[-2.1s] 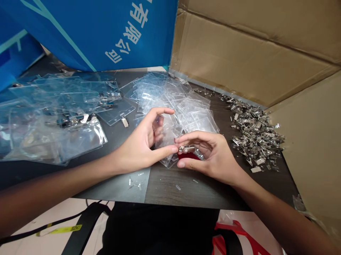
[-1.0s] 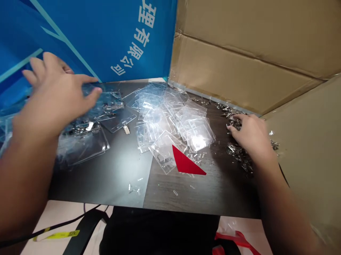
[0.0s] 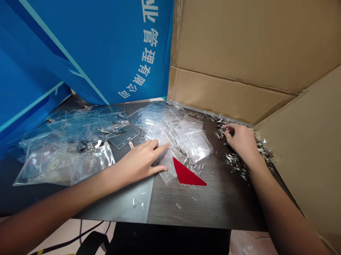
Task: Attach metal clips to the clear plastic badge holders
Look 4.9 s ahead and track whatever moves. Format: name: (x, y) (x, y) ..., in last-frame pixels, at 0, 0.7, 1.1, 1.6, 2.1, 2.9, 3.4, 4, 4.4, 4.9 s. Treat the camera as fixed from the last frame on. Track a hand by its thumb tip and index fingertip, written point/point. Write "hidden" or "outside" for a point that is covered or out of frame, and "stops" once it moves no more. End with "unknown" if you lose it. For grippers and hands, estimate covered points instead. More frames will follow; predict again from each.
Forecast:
clear plastic badge holder: (167, 164) (164, 150) (171, 175) (169, 159) (168, 163) (168, 157) (169, 161) (171, 163) (171, 164) (167, 162)
metal badge clip: (224, 130) (219, 129) (185, 164) (194, 162) (191, 171) (189, 154) (187, 158) (192, 157) (189, 159) (187, 162)
left hand: (166, 167)/(168, 147) (164, 144)/(160, 145) (177, 158)/(171, 164) (172, 153)/(168, 139) (174, 170)/(174, 144) (171, 156)/(168, 144) (173, 157)/(170, 149) (175, 161)/(169, 155) (177, 162)/(169, 156) (174, 163)/(167, 151)
right hand: (228, 132)/(222, 129) (216, 133)/(212, 132) (184, 166)/(180, 174) (179, 161)/(182, 171) (176, 169)/(173, 177) (183, 155)/(180, 155) (178, 165)/(178, 158) (179, 158)/(184, 164) (175, 163)/(181, 167) (173, 168)/(178, 167)

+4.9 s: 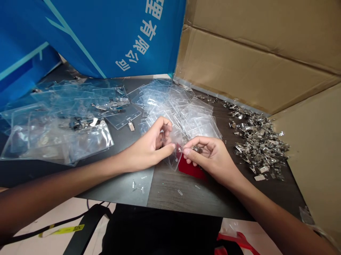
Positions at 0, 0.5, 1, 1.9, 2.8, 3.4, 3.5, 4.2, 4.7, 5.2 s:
clear plastic badge holder: (172, 147) (171, 146) (172, 144) (159, 120) (132, 128) (108, 136) stops
metal badge clip: (196, 149) (187, 152) (191, 154) (158, 138) (134, 126) (119, 118) stops
clear plastic badge holder: hidden hidden hidden hidden (204, 130) (204, 130) (204, 130) (200, 128) (182, 148) (182, 146)
metal badge clip: hidden hidden hidden hidden (237, 118) (234, 122) (234, 123) (228, 131) (200, 149) (204, 151)
left hand: (179, 148)/(171, 135) (181, 151)/(173, 129) (181, 152)/(171, 129) (165, 121)/(160, 108) unknown
right hand: (178, 154)/(182, 153) (179, 166)/(179, 156) (180, 160)/(179, 154) (197, 138)/(191, 130) (237, 121)/(232, 117) (199, 133)/(208, 126) (199, 135)/(207, 127) (217, 125)/(216, 134) (187, 147)/(187, 157) (190, 149)/(186, 157)

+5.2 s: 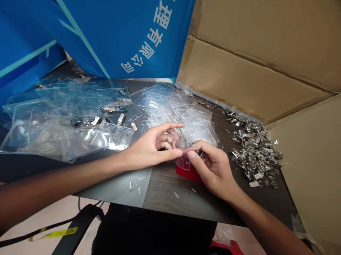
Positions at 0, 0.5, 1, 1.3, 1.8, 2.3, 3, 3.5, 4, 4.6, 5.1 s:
clear plastic badge holder: (181, 149) (178, 148) (172, 146) (172, 146) (174, 149) (173, 151) (175, 153) (173, 154) (173, 156) (177, 153) (175, 144)
metal badge clip: (201, 155) (199, 158) (198, 165) (192, 155) (186, 155) hidden hidden (193, 163) (190, 163) (189, 163) (186, 158)
left hand: (185, 154)/(185, 128) (182, 157)/(180, 121) (178, 160)/(179, 113) (174, 151)/(178, 110) (178, 148)/(185, 124) (180, 152)/(184, 130) (180, 153)/(184, 132) (174, 160)/(188, 134) (175, 164)/(189, 138) (186, 165)/(188, 134) (184, 159)/(183, 129)
right hand: (188, 153)/(185, 160) (186, 155)/(186, 163) (181, 159)/(185, 166) (182, 156)/(183, 152) (182, 154)/(184, 171) (180, 154)/(180, 169) (182, 158)/(191, 173) (180, 168)/(187, 175) (180, 172)/(188, 176) (178, 175)/(190, 177) (182, 162)/(186, 173)

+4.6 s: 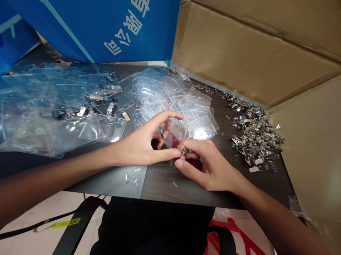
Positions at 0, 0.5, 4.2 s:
clear plastic badge holder: (173, 142) (170, 132) hidden
left hand: (182, 154)/(184, 121) (180, 148)/(178, 116) (178, 16)/(177, 6)
right hand: (174, 164)/(187, 167) (178, 151)/(183, 163) (209, 110)/(210, 114)

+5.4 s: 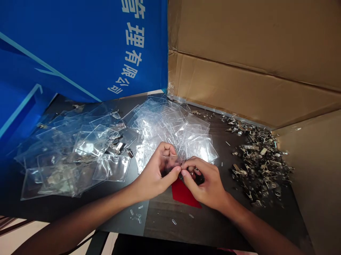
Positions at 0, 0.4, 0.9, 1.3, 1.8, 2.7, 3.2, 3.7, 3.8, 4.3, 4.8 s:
clear plastic badge holder: (174, 163) (180, 170) (179, 169) (178, 167) (175, 168) (174, 167) (170, 161) (172, 160) stops
metal badge clip: (194, 174) (194, 170) (195, 165) (195, 161) (192, 165) (186, 171) (180, 167) (185, 169) (187, 168) stops
left hand: (183, 165)/(176, 156) (186, 178)/(184, 167) (189, 179)/(177, 164) (187, 170)/(173, 158) (181, 168)/(174, 158) (180, 163)/(172, 150) (176, 160)/(168, 148) (179, 167)/(172, 149) (181, 168)/(172, 148) (181, 169)/(172, 148) (180, 171)/(173, 149)
right hand: (185, 170)/(182, 174) (196, 160)/(193, 164) (191, 166)/(185, 175) (191, 165)/(190, 155) (184, 163)/(182, 166) (182, 170)/(186, 173) (182, 168)/(179, 167) (181, 171)/(181, 167) (181, 171)/(181, 167) (183, 171)/(181, 167) (183, 169)/(182, 169)

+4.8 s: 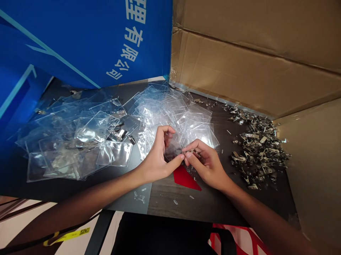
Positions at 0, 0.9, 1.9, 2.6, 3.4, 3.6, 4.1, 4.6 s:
clear plastic badge holder: (175, 145) (165, 132) hidden hidden hidden hidden hidden hidden
metal badge clip: (191, 154) (174, 150) hidden hidden hidden hidden hidden hidden
clear plastic badge holder: hidden hidden (198, 138) (198, 138) (197, 138) (191, 144) (184, 152) (178, 153)
metal badge clip: hidden hidden (224, 119) hidden hidden (208, 159) (205, 159) (193, 154)
left hand: (182, 156)/(175, 135) (174, 143)/(165, 112) (92, 100)/(80, 105) unknown
right hand: (185, 153)/(183, 154) (204, 134)/(199, 127) (237, 117)/(226, 115) (193, 143)/(199, 135) (204, 142)/(195, 138) (196, 150)/(190, 150) (189, 153)/(188, 157) (188, 159)/(184, 148)

